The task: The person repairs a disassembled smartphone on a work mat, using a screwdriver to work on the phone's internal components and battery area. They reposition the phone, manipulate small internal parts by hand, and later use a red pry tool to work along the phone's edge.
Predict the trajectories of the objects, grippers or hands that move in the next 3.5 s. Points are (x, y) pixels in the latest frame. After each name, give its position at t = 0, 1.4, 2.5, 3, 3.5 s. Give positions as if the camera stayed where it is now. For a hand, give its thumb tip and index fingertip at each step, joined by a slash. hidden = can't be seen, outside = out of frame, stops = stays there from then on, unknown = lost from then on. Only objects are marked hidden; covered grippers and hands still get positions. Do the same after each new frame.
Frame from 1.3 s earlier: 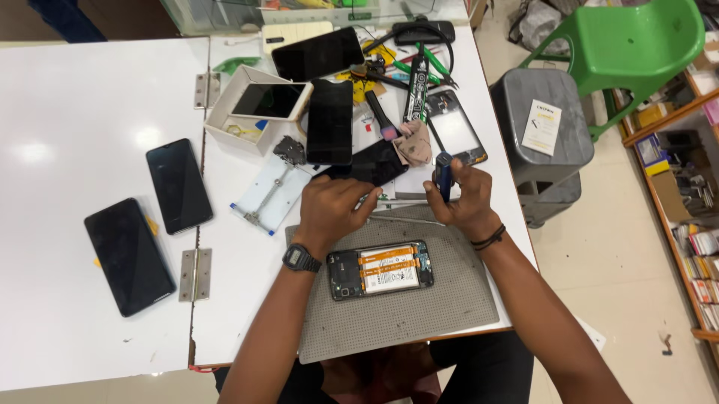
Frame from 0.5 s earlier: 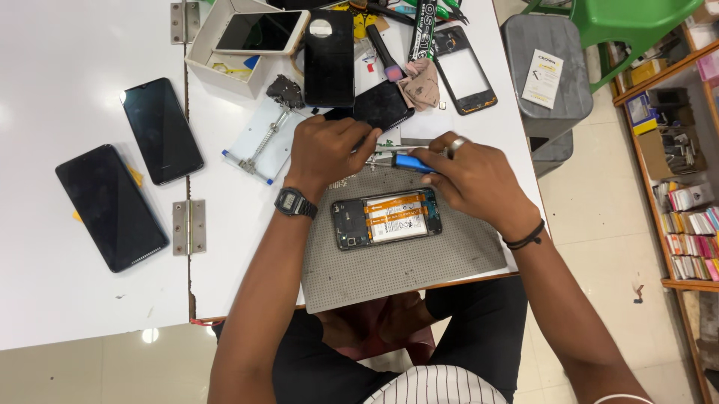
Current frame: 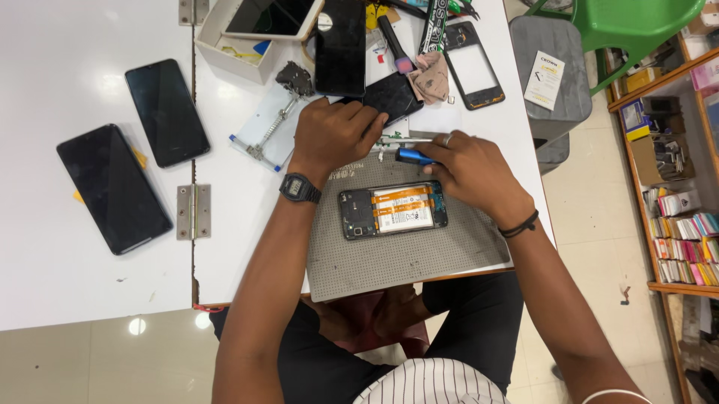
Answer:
left hand: (388, 111)/(370, 119) (371, 184)/(366, 174) (299, 247)/(290, 247) (299, 259)/(294, 256) (328, 281)/(316, 243)
right hand: (427, 168)/(419, 147) (391, 327)/(385, 314) unknown

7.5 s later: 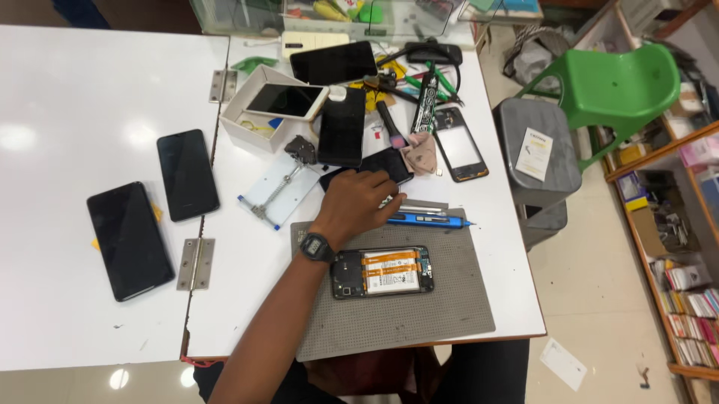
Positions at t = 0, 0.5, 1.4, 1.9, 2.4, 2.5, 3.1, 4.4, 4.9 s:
small green circuit board: hidden hidden hidden (385, 212) (385, 212) (385, 212) (385, 212) (385, 211) (386, 198)
left hand: (402, 195)/(390, 197) (403, 193)/(392, 193) (392, 198)/(380, 196) (361, 230)/(356, 219) (367, 238)/(361, 224) (375, 226)/(363, 216) (375, 212)/(372, 209) (375, 217)/(371, 211) (378, 204)/(372, 200)

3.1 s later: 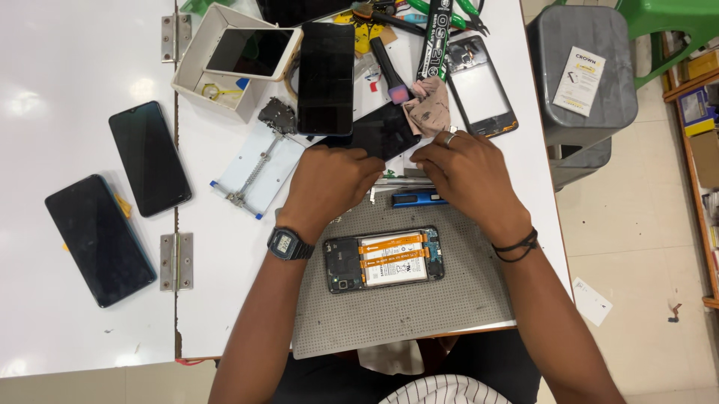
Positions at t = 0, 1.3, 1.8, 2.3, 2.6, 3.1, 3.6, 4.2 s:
blue electric screwdriver: (433, 198) (433, 198) (433, 198) (433, 198) (433, 198) (433, 198) (437, 192) (436, 179)
small green circuit board: (391, 174) (389, 174) (388, 162) (492, 106) (491, 159) (497, 161) (504, 163) (504, 163)
silver precision knife: (410, 182) (410, 182) (410, 182) (410, 182) (410, 182) (410, 182) (410, 182) (391, 190)
left hand: (379, 174)/(376, 171) (379, 179)/(375, 172) (381, 166)/(374, 161) (372, 147)/(359, 147) (369, 149)/(358, 148) (361, 144)/(352, 143) (370, 162)/(361, 161) (367, 188)/(365, 175)
right hand: (422, 165)/(419, 161) (400, 169)/(402, 164) (398, 169)/(401, 165) (490, 119)/(497, 104) (500, 160)/(499, 149) (443, 149)/(441, 143) (392, 211)/(392, 191) (394, 201)/(393, 183)

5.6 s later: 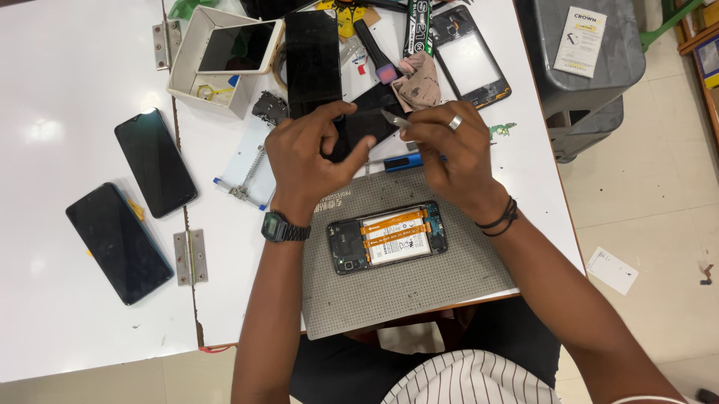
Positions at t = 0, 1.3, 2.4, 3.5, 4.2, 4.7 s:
silver precision knife: (420, 132) (441, 140) (397, 160) (425, 146) (469, 127) (411, 167)
thin metal needle file: (379, 163) (393, 153) (381, 98) (390, 96) (385, 98) (372, 90)
left hand: (369, 134)/(352, 115) (368, 160)/(359, 159) (349, 127)/(348, 129) (349, 129)/(350, 132) (347, 130)/(348, 133) (341, 123)/(343, 127)
right hand: (420, 134)/(409, 131) (411, 131)/(407, 122) (383, 160)/(377, 138) (405, 137)/(398, 113) (444, 113)/(441, 98) (395, 162)/(395, 146)

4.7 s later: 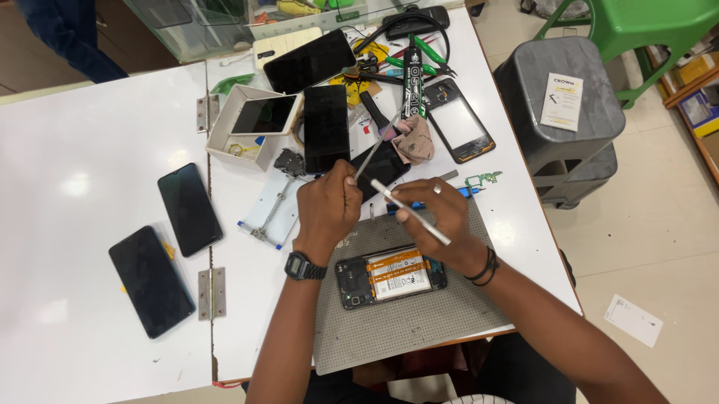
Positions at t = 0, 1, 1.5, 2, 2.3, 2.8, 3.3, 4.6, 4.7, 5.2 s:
silver precision knife: (410, 212) (432, 192) (395, 212) (453, 172) (396, 202) (441, 160) (402, 193) (445, 169) (439, 174) (469, 271)
thin metal needle file: (373, 151) (379, 155) (374, 145) (375, 148) (377, 147) (380, 156) (376, 146) (406, 187) (406, 187) (413, 187)
left hand: (350, 176)/(352, 179) (354, 177)/(354, 182) (348, 174)/(351, 179) (347, 177)/(350, 181) (348, 177)/(351, 181) (352, 178)/(354, 182) (343, 175)/(347, 180) (386, 201)/(373, 204) (387, 199)/(374, 203) (386, 181)/(378, 183)
right hand: (397, 208)/(397, 195) (418, 189)/(416, 175) (384, 214)/(379, 197) (436, 171)/(438, 156) (385, 209)/(383, 193) (448, 154)/(434, 157) (390, 202)/(388, 191) (455, 184)/(431, 153) (440, 189)/(422, 157) (439, 253)/(448, 242)

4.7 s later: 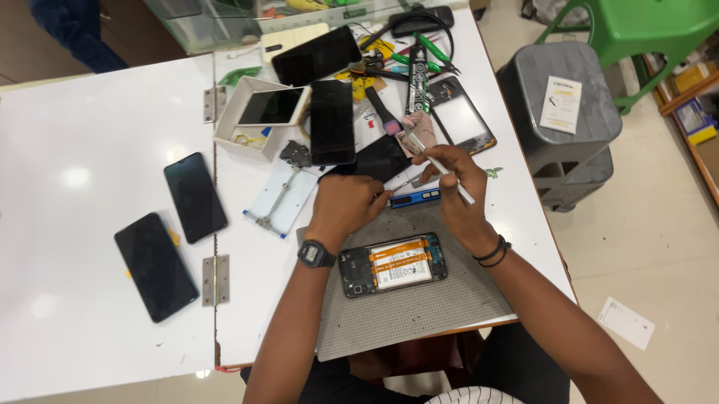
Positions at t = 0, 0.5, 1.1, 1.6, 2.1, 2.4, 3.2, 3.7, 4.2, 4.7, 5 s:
silver precision knife: (442, 168) (470, 262) (491, 282) (498, 267) (489, 261) (489, 260) (488, 259) (487, 256) (495, 257) (487, 262) (487, 262)
left hand: (389, 194)/(376, 198) (389, 176)/(381, 177) (426, 242)/(415, 223) (417, 248)/(419, 239) (413, 251)/(421, 240) (412, 253)/(423, 241) (427, 270)/(426, 242) stops
right hand: (443, 183)/(425, 152) (441, 245)/(450, 234) (468, 274)/(472, 269) (475, 263)/(476, 261) (471, 256)/(469, 251) (470, 254)/(468, 251) (467, 251)/(465, 252) (467, 246)/(467, 253) (475, 244)/(472, 253) (468, 251)/(466, 253) (466, 250)/(466, 255)

